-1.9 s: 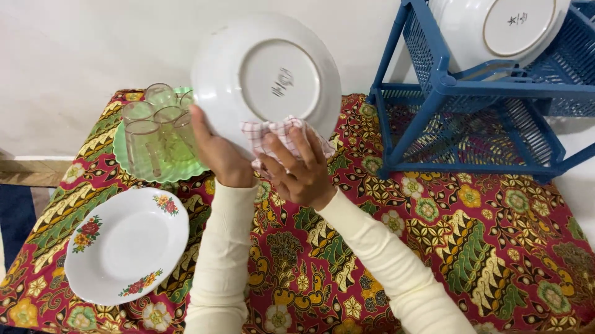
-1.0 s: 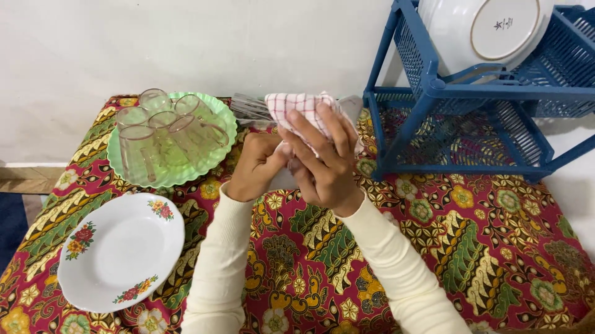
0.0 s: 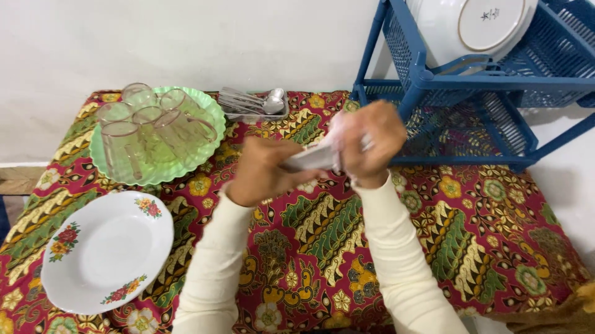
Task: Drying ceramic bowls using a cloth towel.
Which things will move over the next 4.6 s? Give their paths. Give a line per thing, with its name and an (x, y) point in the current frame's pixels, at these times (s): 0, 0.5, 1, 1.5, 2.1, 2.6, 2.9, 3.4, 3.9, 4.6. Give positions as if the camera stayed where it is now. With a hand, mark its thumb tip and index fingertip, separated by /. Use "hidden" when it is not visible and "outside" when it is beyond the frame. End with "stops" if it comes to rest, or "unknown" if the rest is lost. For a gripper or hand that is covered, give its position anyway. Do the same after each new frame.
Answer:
white floral ceramic bowl: (321, 156) (307, 107) (289, 78) (306, 171) (297, 140) (306, 87) (310, 145) (291, 146) (275, 94) (292, 175)
red and white checked cloth towel: (342, 135) (379, 121) (333, 147) (343, 162) (366, 123) (376, 121) (366, 137) (349, 132) (331, 122) (328, 152)
left hand: (319, 172)/(307, 167) (289, 134)/(258, 117) (226, 104)/(244, 97) (287, 179)/(288, 140) (267, 137)/(255, 135) (238, 103)/(247, 113) (278, 144)/(272, 120) (272, 120)/(265, 133) (204, 88)/(217, 111) (292, 146)/(281, 156)
right hand: (348, 120)/(349, 134) (409, 80)/(383, 88) (362, 102)/(339, 115) (319, 140)/(323, 146) (360, 86)/(355, 102) (394, 73)/(376, 87) (350, 108)/(349, 117) (325, 109)/(326, 118) (346, 85)/(336, 102) (301, 137)/(305, 143)

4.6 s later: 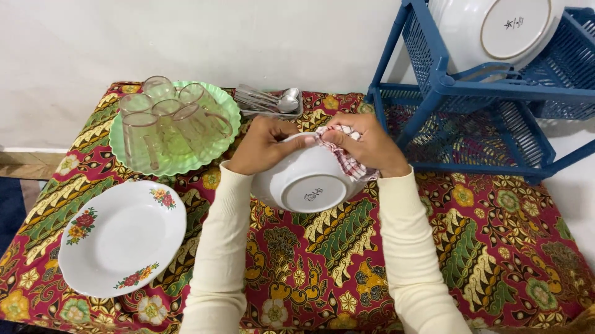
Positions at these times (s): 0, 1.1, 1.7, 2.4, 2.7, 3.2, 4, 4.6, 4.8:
white floral ceramic bowl: (310, 173) (320, 123) (316, 182) (316, 120) (311, 90) (328, 107) (308, 113) (314, 77) (319, 123)
red and white checked cloth towel: (346, 153) (381, 126) (355, 170) (387, 120) (372, 124) (385, 123) (376, 118) (371, 117) (388, 126)
left hand: (311, 145)/(300, 154) (270, 107)/(269, 118) (310, 185)/(299, 179) (271, 108)/(263, 122) (245, 91)/(253, 109) (279, 97)/(259, 77) (245, 90)/(248, 109) (239, 91)/(248, 105) (244, 96)/(256, 103)
right hand: (320, 136)/(324, 143) (374, 88)/(370, 107) (333, 149)/(335, 156) (398, 79)/(388, 105) (392, 80)/(375, 97) (382, 84)/(377, 97) (378, 77)/(373, 100) (394, 75)/(375, 94) (386, 92)/(379, 106)

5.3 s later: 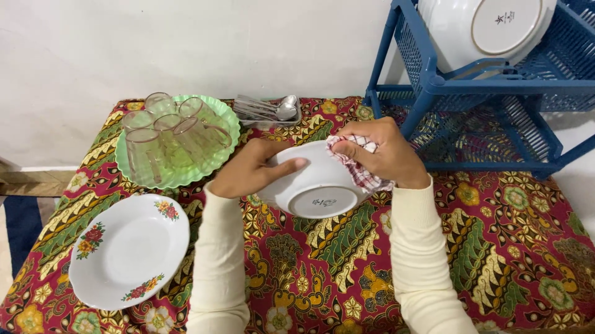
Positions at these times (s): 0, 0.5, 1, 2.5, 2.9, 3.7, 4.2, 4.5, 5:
white floral ceramic bowl: (314, 179) (306, 161) (298, 96) (285, 110) (300, 96) (313, 183) (303, 130) (291, 100) (303, 85)
red and white checked cloth towel: (358, 162) (355, 148) (354, 127) (338, 128) (354, 123) (347, 167) (364, 126) (349, 125) (356, 126)
left hand: (298, 167)/(290, 176) (289, 135)/(283, 139) (222, 100)/(243, 112) (214, 100)/(230, 116) (228, 105)/(242, 111) (310, 169)/(302, 171) (259, 105)/(257, 117) (218, 95)/(231, 108) (239, 101)/(237, 100)
right hand: (332, 145)/(333, 153) (338, 117)/(339, 131) (372, 82)/(360, 104) (347, 85)/(339, 98) (366, 80)/(357, 95) (318, 154)/(321, 156) (362, 91)/(356, 103) (361, 84)/(353, 100) (379, 87)/(363, 97)

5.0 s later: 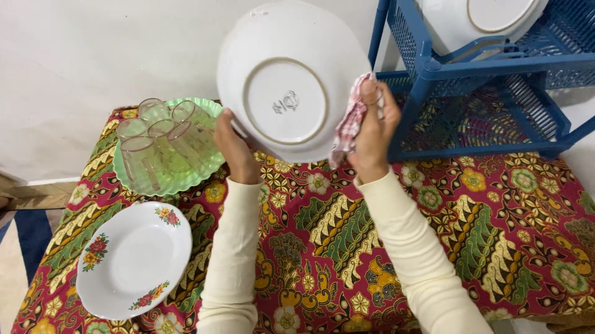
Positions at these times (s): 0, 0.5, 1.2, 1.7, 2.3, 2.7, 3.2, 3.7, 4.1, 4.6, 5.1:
white floral ceramic bowl: (294, 82) (283, 119) (300, 113) (317, 127) (272, 117) (280, 122) (317, 138) (267, 119) (315, 137) (286, 120) (304, 116)
red and white checked cloth towel: (351, 121) (271, 148) (283, 136) (327, 105) (314, 151) (316, 153) (305, 111) (303, 159) (286, 128) (322, 113) (291, 149)
left hand: (230, 103)/(229, 101) (248, 100)/(261, 106) (254, 105)/(264, 108) (262, 100)/(291, 107) (229, 94)/(249, 103) (234, 97)/(258, 107) (267, 99)/(288, 106) (217, 95)/(246, 105) (261, 99)/(298, 115) (225, 99)/(253, 97) (231, 109)/(261, 96)
right hand: (371, 79)/(356, 90) (280, 151)/(274, 147) (287, 142)/(265, 128) (316, 123)/(301, 94) (311, 150)/(284, 142) (319, 156)/(299, 135) (318, 134)/(293, 88) (313, 154)/(283, 140) (294, 144)/(275, 102) (330, 132)/(305, 103) (285, 161)/(258, 131)

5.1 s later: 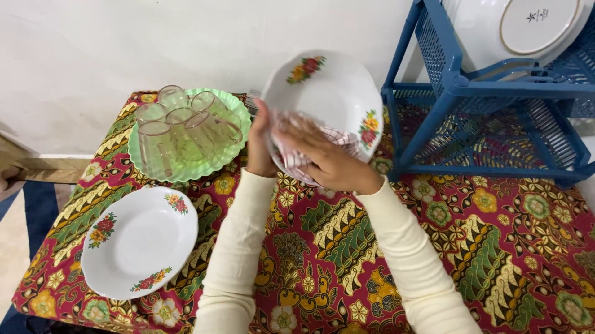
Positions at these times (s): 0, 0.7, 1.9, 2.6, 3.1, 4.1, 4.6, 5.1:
white floral ceramic bowl: (322, 118) (324, 114) (323, 124) (314, 110) (330, 119) (334, 121) (333, 125) (351, 133)
red and white checked cloth towel: (307, 148) (310, 148) (303, 146) (347, 138) (307, 147) (318, 141) (303, 142) (309, 139)
left hand: (251, 103)/(281, 94) (244, 107)/(278, 96) (251, 98)/(281, 108) (240, 105)/(267, 94) (251, 106)/(289, 100) (254, 110)/(289, 102) (256, 111)/(295, 104) (270, 116)/(304, 106)
right hand: (299, 160)/(276, 127) (307, 164)/(275, 135) (300, 173)/(286, 132) (328, 153)/(299, 117) (297, 167)/(278, 125) (306, 155)/(292, 114) (298, 159)/(280, 120) (306, 148)/(291, 109)

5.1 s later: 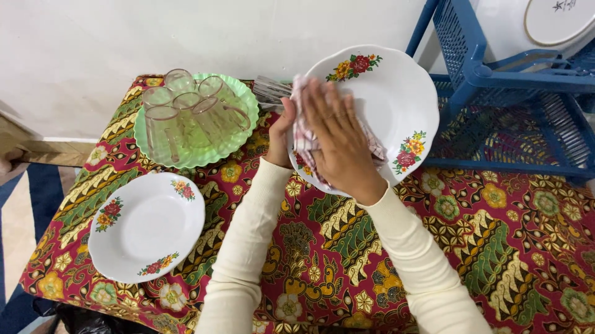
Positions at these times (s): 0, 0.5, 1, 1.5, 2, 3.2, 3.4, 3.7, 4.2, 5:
white floral ceramic bowl: (363, 121) (367, 120) (367, 122) (363, 121) (362, 129) (363, 160) (371, 155) (364, 167) (376, 162) (318, 88)
red and white checked cloth towel: (321, 125) (334, 106) (342, 101) (348, 94) (382, 89) (381, 128) (410, 120) (378, 137) (355, 153) (349, 105)
left hand: (281, 100)/(315, 91) (301, 108)/(323, 98) (300, 109)/(316, 103) (300, 107)/(323, 106) (330, 113)/(337, 129) (336, 168)/(363, 128) (357, 177)/(382, 127) (351, 177)/(373, 132) (355, 179)/(369, 157) (259, 106)/(272, 84)
right hand: (317, 135)/(304, 93) (328, 115)/(339, 75) (333, 110)/(349, 69) (336, 101)/(358, 63) (371, 83)/(399, 55) (387, 111)/(397, 99) (426, 97)/(423, 102) (381, 131)/(390, 116) (354, 135)/(364, 125) (330, 104)/(346, 67)

